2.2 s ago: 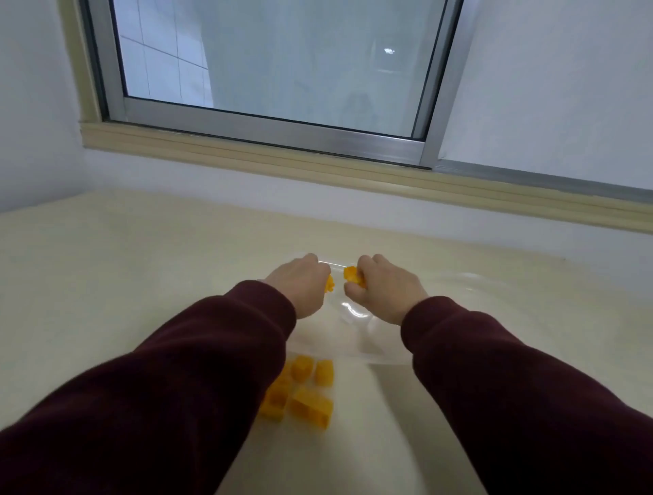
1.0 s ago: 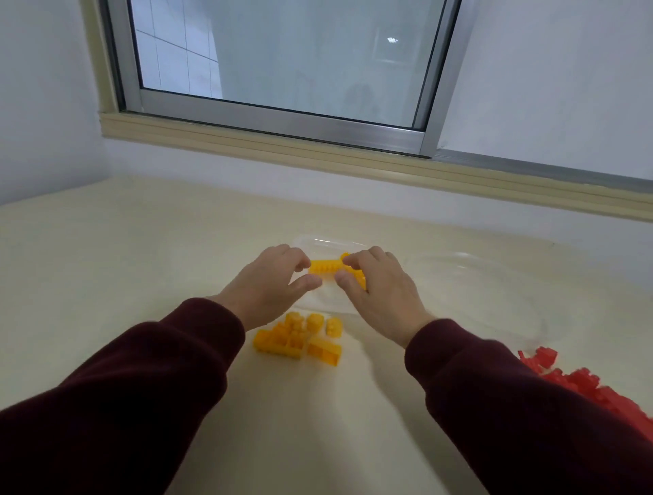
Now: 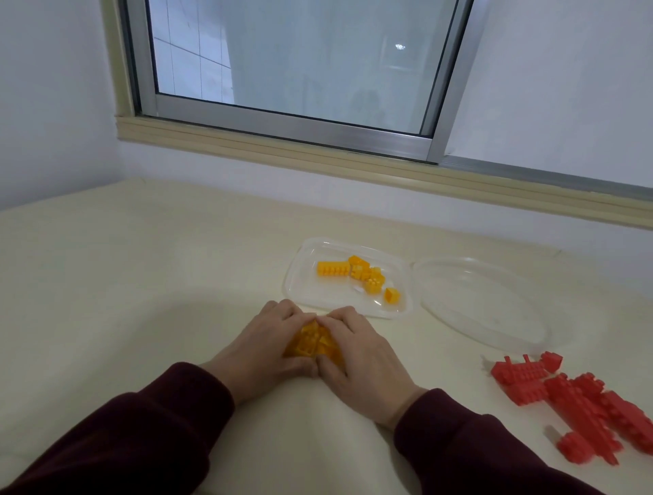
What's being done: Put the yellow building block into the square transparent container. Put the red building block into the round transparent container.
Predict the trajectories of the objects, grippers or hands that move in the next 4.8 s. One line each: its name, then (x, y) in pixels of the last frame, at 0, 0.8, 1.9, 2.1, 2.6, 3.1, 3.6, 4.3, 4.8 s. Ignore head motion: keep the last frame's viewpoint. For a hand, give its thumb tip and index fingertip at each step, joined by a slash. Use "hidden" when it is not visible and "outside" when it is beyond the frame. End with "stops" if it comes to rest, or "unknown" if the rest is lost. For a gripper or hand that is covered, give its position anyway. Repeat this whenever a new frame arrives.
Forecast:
bunch of mixed yellow blocks: (312, 342) (319, 359) (319, 348) (336, 284) (337, 277) (339, 288) (350, 293) stops
left hand: (323, 363)/(325, 310) (337, 386)/(331, 333) (338, 372)/(325, 343) (351, 309)/(339, 282) (342, 294)/(339, 270) (336, 303)/(335, 280) (340, 249)/(337, 251) (569, 404)/(536, 338) (557, 401)/(534, 343)
right hand: (317, 355)/(313, 313) (320, 368)/(317, 320) (324, 348)/(322, 331) (343, 287)/(339, 271) (347, 279)/(348, 269) (342, 278)/(355, 276) (413, 271)/(403, 261) outside/(642, 362) (606, 412)/(605, 361)

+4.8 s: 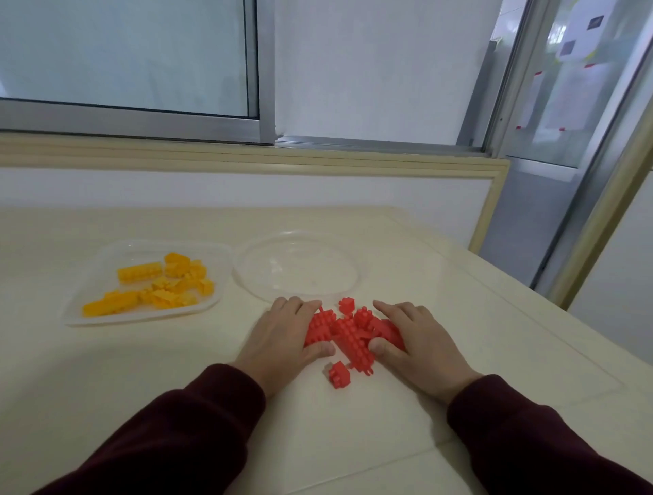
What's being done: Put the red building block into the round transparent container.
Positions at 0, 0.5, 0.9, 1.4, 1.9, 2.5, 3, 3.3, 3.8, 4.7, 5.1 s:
wide clump of red blocks: (320, 327) (321, 328) (314, 319) (291, 243) (297, 257) (291, 257) stops
red brick with small red block: (388, 333) (389, 329) (399, 317) (334, 236) (317, 257) stops
long red block bunch: (351, 348) (351, 348) (351, 348) (351, 348) (351, 348) (351, 348) (358, 357) (359, 355) (329, 355) (327, 346) (310, 345)
handful of small red blocks: (363, 319) (363, 319) (363, 319) (363, 319) (363, 319) (363, 319) (367, 326) (366, 328) (361, 331) (344, 330) (337, 327)
left hand: (337, 340)/(323, 295) (334, 335)/(325, 309) (327, 330)/(320, 304) (298, 248)/(288, 241) (299, 260)/(293, 245) (327, 259)/(320, 244) (399, 404)/(369, 301) (391, 371)/(373, 316) (352, 361)/(339, 332) (340, 357)/(333, 323) (318, 353)/(309, 340)
right hand: (365, 337)/(374, 294) (378, 333)/(378, 326) (389, 327)/(386, 319) (333, 246)/(337, 245) (303, 259)/(313, 248) (359, 235)/(349, 254) (359, 294)/(346, 294) (357, 295)/(337, 301) (336, 343)/(337, 321) (327, 333)/(333, 327) (329, 326)/(343, 331)

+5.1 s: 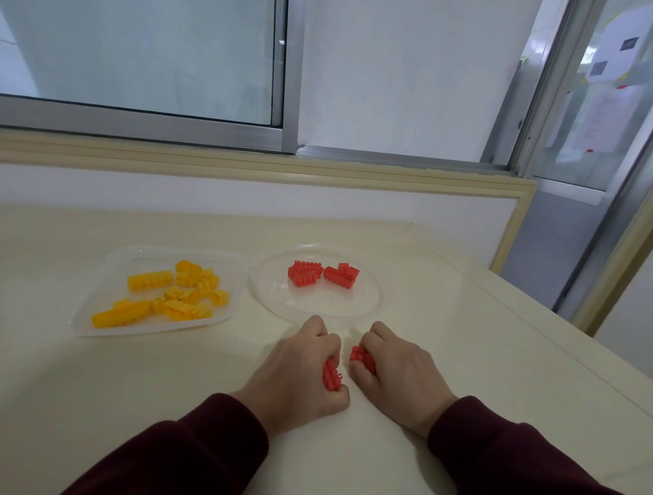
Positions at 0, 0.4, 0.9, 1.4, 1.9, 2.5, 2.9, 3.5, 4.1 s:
long red block bunch: (332, 375) (328, 365) (320, 272) (311, 302) (294, 293) stops
handful of small red blocks: (362, 357) (365, 351) (343, 270) (339, 288) (337, 300) (322, 299) stops
left hand: (341, 385)/(330, 369) (338, 377)/(326, 360) (329, 282)/(318, 275) (330, 290)/(318, 289) (305, 279)/(313, 284) (277, 269)/(287, 267) (213, 301)/(218, 282) (183, 321)/(201, 309) (182, 312)/(197, 302)
right hand: (352, 354)/(367, 361) (353, 349)/(368, 358) (333, 273)/(349, 284) (323, 294)/(329, 284) (334, 271)/(332, 290) (348, 267)/(343, 287) (304, 306)/(298, 289) (269, 314)/(266, 292) (261, 310)/(259, 288)

